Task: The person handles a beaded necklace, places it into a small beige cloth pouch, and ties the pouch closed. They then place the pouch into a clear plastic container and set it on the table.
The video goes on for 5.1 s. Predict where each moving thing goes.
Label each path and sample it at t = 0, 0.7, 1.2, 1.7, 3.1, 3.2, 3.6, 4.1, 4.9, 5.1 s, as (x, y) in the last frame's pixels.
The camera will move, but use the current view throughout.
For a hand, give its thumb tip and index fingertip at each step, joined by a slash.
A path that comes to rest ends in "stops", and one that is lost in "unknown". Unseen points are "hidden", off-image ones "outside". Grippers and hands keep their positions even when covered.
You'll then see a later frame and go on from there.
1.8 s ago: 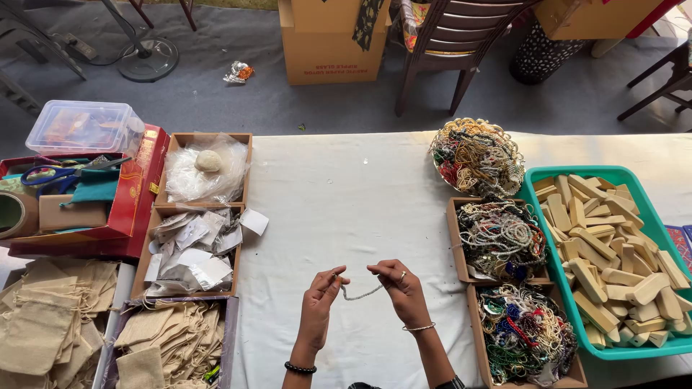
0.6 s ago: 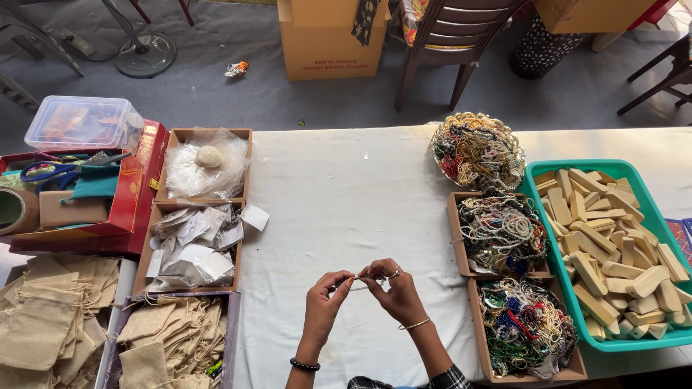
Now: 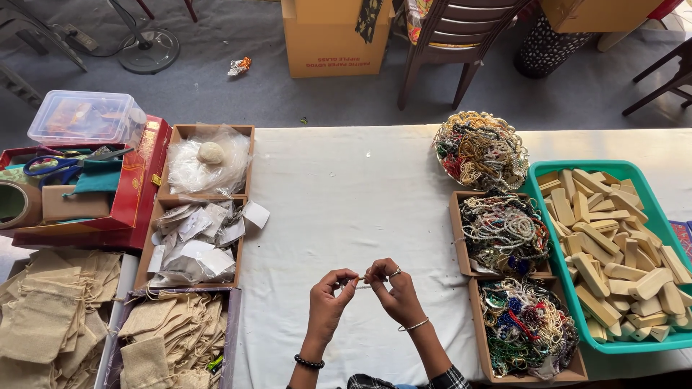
left hand: (356, 281)/(358, 277) (357, 280)/(357, 276) (363, 283)/(360, 279) (354, 278)/(358, 274) (355, 277)/(359, 279) (354, 278)/(358, 279) (361, 280)/(362, 282) (354, 278)/(358, 279) (348, 285)/(343, 290) (331, 281)/(329, 280)
right hand: (369, 277)/(373, 273) (366, 279)/(364, 277) (370, 274)/(369, 280) (362, 282)/(366, 272) (373, 270)/(364, 277) (360, 282)/(363, 273) (367, 276)/(363, 291) (360, 277)/(360, 279) (412, 255)/(400, 271) (393, 264)/(388, 268)

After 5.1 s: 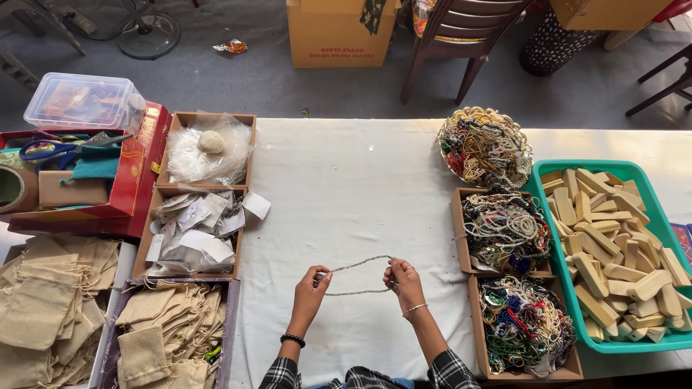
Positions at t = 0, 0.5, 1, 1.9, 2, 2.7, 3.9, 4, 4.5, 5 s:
grey beaded necklace: (358, 277) (356, 270) (354, 281) (347, 280) (349, 279) (345, 294) (349, 285) (350, 286) (357, 290) (360, 293)
left hand: (331, 275)/(329, 274) (345, 297)/(344, 276) (322, 282)/(315, 279) (322, 287)/(313, 265) (328, 286)/(322, 264) (301, 274)/(321, 264) (321, 271)/(338, 266) (333, 274)/(345, 268) (351, 285)/(350, 271) (360, 301)/(348, 278)
right hand: (394, 259)/(389, 263) (370, 297)/(370, 273) (381, 291)/(383, 289) (399, 268)/(380, 268) (394, 269)/(377, 264) (362, 317)/(363, 320) (379, 282)/(368, 278) (375, 284)/(364, 273) (360, 291)/(369, 277) (361, 301)/(358, 283)

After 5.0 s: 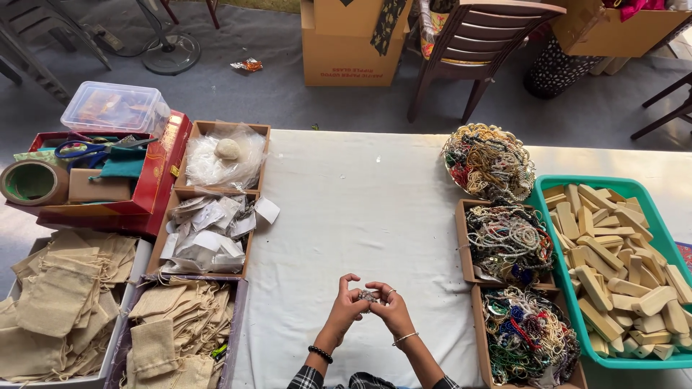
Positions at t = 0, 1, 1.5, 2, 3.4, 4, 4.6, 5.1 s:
grey beaded necklace: (369, 295) (389, 296) (388, 298) (360, 289) (374, 291) (364, 302) (367, 292) (371, 297)
small beige drawstring pouch: (152, 346) (149, 341) (151, 335) (346, 287) (361, 301) (362, 305) (363, 299) (355, 293)
left hand: (368, 302)/(358, 280) (176, 331)/(141, 345) (158, 335)/(154, 337) (330, 274)/(339, 281) (352, 300)/(349, 300) (354, 299)/(351, 302) (359, 297)/(358, 298) (363, 298)/(364, 297)
right hand: (369, 303)/(367, 286) (389, 293)/(390, 285) (388, 294)/(387, 286) (350, 309)/(351, 299) (371, 300)/(371, 301) (370, 293)/(366, 296) (375, 292)/(370, 284) (381, 295)/(376, 288)

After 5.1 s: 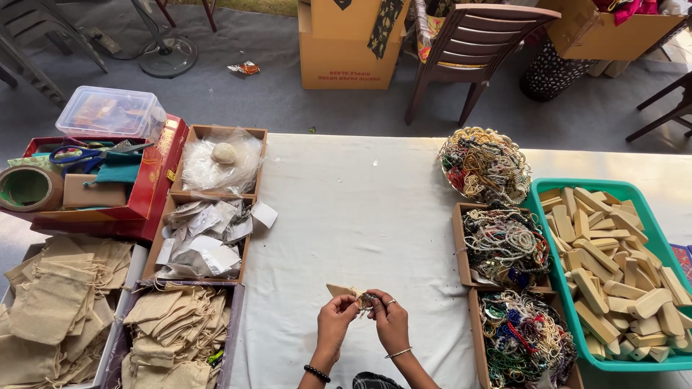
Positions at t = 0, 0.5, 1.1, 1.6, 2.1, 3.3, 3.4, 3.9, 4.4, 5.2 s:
small beige drawstring pouch: (348, 297) (361, 308) (365, 311) (367, 309) (375, 306) (362, 301) (362, 299) (367, 285) (369, 285) (370, 297)
left hand: (356, 302)/(357, 301) (355, 305)/(357, 305) (362, 317)/(365, 316) (368, 316)/(365, 311) (391, 341)/(374, 294) (344, 305)/(344, 298) (343, 299)/(342, 295) (344, 303)/(343, 298) (349, 308)/(344, 304) (355, 305)/(352, 296)
right hand: (374, 299)/(369, 292) (376, 309)/(364, 295) (369, 316)/(371, 308) (371, 314)/(370, 307) (375, 304)/(380, 302) (388, 302)/(391, 302) (386, 295)/(389, 294) (392, 301)/(392, 298) (387, 299)/(382, 292) (383, 294)/(377, 289)

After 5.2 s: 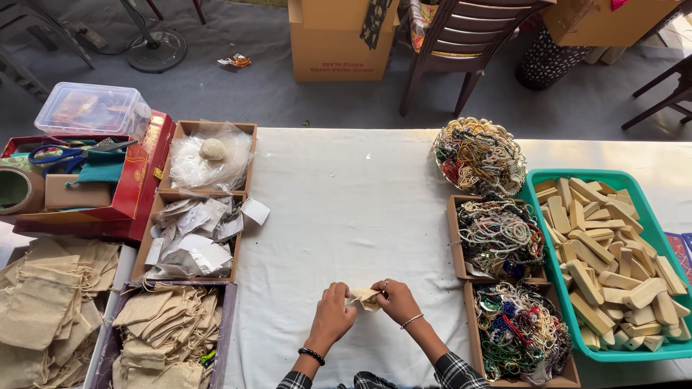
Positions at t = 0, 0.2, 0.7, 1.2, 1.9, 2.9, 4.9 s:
small beige drawstring pouch: (365, 297) (364, 301) (354, 299) (341, 293) (340, 292) (340, 292) (338, 310)
left hand: (350, 306)/(347, 297) (355, 314)/(358, 292) (348, 293)/(352, 288) (336, 319)/(334, 292) (327, 310)/(324, 306) (338, 320)/(340, 305) outside
right hand: (379, 294)/(373, 289) (376, 295)/(368, 292) (362, 292)/(364, 295) (370, 315)/(371, 293) (348, 301)/(347, 300) (357, 316)/(348, 306) (347, 313)/(341, 305)

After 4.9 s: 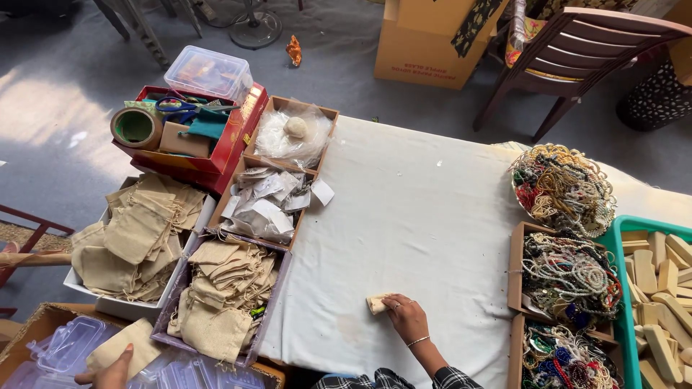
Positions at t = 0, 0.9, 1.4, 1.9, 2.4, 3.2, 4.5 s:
small beige drawstring pouch: (379, 304) (379, 302) (382, 303) (381, 303) (380, 301) (414, 314) (389, 286)
larger beige cloth pouch: (123, 348) (142, 205) stops
small clear plastic container: hidden hidden (147, 358) (147, 358) (146, 357) (395, 280) (383, 292)
left hand: (116, 351)/(58, 379) (188, 238)/(168, 231) unknown
right hand: (388, 309)/(384, 300) (390, 309)/(383, 300) (391, 308)/(386, 302) (391, 307)/(386, 301) (390, 306)/(385, 300) (425, 318)/(421, 305) (392, 295)/(397, 294)

